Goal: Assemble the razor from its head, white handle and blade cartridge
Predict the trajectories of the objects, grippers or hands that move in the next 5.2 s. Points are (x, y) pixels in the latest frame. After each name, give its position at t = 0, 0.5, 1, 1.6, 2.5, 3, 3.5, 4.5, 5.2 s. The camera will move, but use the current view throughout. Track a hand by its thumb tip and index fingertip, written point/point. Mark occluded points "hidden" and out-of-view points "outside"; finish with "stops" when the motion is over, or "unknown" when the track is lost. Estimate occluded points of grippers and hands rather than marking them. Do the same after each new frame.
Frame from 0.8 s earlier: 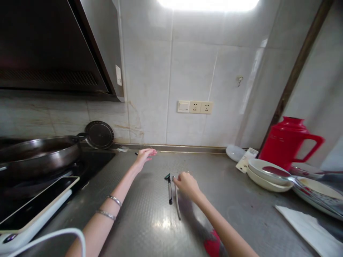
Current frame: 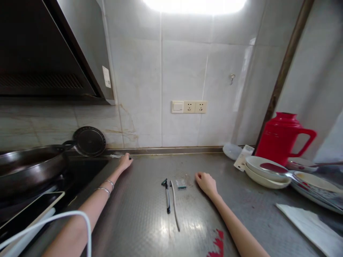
green blade cartridge: (130, 158) (131, 158) (136, 154) (165, 170) (170, 181) (173, 177) (173, 176) (170, 169) (179, 167)
left hand: (132, 159)/(130, 155) (132, 160)/(131, 156) (138, 155)/(137, 152) (162, 166)/(167, 166) (172, 180)/(173, 184) (171, 180)/(171, 176) (171, 178)/(170, 176) (173, 169)/(173, 172) (173, 170)/(171, 171)
right hand: (197, 174)/(198, 181) (197, 174)/(198, 181) (197, 175)/(198, 181) (197, 175)/(198, 182) (172, 182)/(170, 173) (176, 177)/(175, 175) (177, 177)/(175, 175) (175, 175)/(175, 171) (183, 172)/(181, 171)

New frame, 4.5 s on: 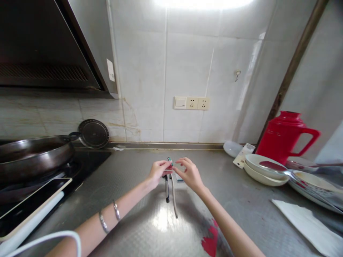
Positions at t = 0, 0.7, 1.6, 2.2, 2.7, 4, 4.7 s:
silver and black razor: (167, 188) (167, 188) (167, 188) (167, 188) (167, 188) (169, 172) (214, 179)
green blade cartridge: (170, 161) (179, 161) (180, 177) stops
left hand: (173, 162)/(172, 165) (173, 163)/(171, 163) (167, 159)/(165, 161) (167, 164)/(164, 166) (169, 182)/(163, 186) (171, 166)/(168, 173) (174, 188)/(172, 190)
right hand: (175, 168)/(175, 164) (183, 165)/(181, 164) (184, 177)/(182, 178) (185, 174)/(184, 175) (185, 173)/(184, 175) (171, 177)/(173, 183) (216, 181)/(218, 187)

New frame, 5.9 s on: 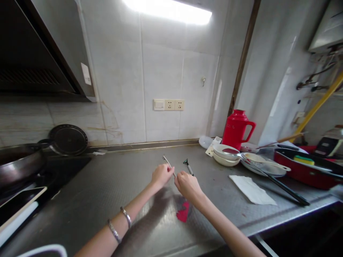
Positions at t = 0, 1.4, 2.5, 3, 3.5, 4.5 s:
long curved white handle: (173, 171) (196, 170) (187, 171) stops
green blade cartridge: hidden (161, 170) (179, 179) (203, 165) (202, 166) (199, 167)
clear plastic cartridge case: hidden (161, 170) (179, 179) (202, 165) (202, 166) (199, 167)
left hand: (172, 168)/(170, 173) (161, 173)/(161, 166) (180, 186)/(181, 172) (162, 173)/(162, 168) (157, 173)/(158, 169) (115, 178)/(113, 174)
right hand: (178, 177)/(179, 181) (200, 176)/(201, 177) (184, 189)/(179, 174) (207, 170)/(202, 162) (206, 169)/(201, 161) (173, 171)/(171, 168)

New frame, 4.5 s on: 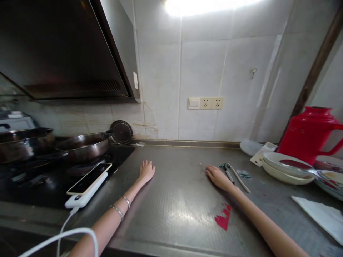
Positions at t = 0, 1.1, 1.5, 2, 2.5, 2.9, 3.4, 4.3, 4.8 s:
silver and black razor: (228, 173) (228, 173) (229, 173) (227, 171) (200, 153) (195, 158) (186, 163) (181, 169) (180, 168)
left hand: (153, 166)/(151, 163) (153, 166)/(152, 163) (153, 166)/(152, 163) (153, 166)/(152, 163) (185, 156)/(184, 161) (194, 155)/(190, 163) (185, 160)/(183, 166) (183, 167)/(179, 171) (183, 169)/(179, 172)
right hand: (207, 171)/(204, 168) (215, 169)/(213, 163) (231, 173)/(232, 175) (231, 175)/(230, 175) (202, 159)/(200, 156) (197, 164)/(193, 160) (193, 167)/(192, 164) (200, 167)/(198, 169) (237, 170)/(238, 171)

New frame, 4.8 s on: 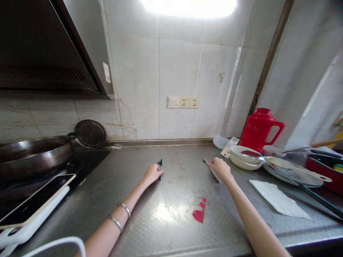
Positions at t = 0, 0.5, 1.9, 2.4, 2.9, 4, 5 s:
long curved white handle: (212, 171) (206, 169) (168, 171) stops
green blade cartridge: (216, 167) (216, 167) (216, 167) (216, 167) (215, 166) (183, 164) (173, 166)
clear plastic cartridge case: (216, 167) (216, 167) (216, 167) (216, 167) (215, 166) (183, 165) (173, 166)
left hand: (163, 170)/(159, 174) (162, 171)/(159, 175) (163, 170)/(161, 173) (163, 166)/(160, 173) (155, 157)/(151, 163) (176, 170)/(175, 161) (146, 163)/(148, 165)
right hand: (211, 164)/(212, 165) (205, 168)/(207, 170) (167, 169)/(170, 172) (171, 166)/(173, 171) (220, 167)/(211, 160) (189, 169)/(182, 156) (180, 168)/(175, 160)

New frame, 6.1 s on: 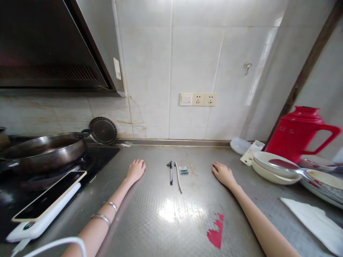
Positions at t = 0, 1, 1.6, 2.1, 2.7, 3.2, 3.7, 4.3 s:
silver and black razor: (171, 173) (175, 172) (163, 159) (159, 161) (158, 160) (159, 160) (165, 153) (170, 153)
left hand: (144, 164)/(144, 163) (174, 170)/(170, 171) (164, 154)/(166, 157) (160, 155)/(163, 157) (158, 153)/(161, 159) (159, 152)/(161, 160) (166, 149)/(167, 157) (173, 152)/(171, 160)
right hand: (214, 168)/(212, 165) (214, 168)/(212, 165) (214, 168)/(213, 165) (214, 168)/(212, 165) (214, 168)/(212, 165) (214, 168)/(212, 165) (205, 161)/(202, 156) (175, 148)/(173, 148)

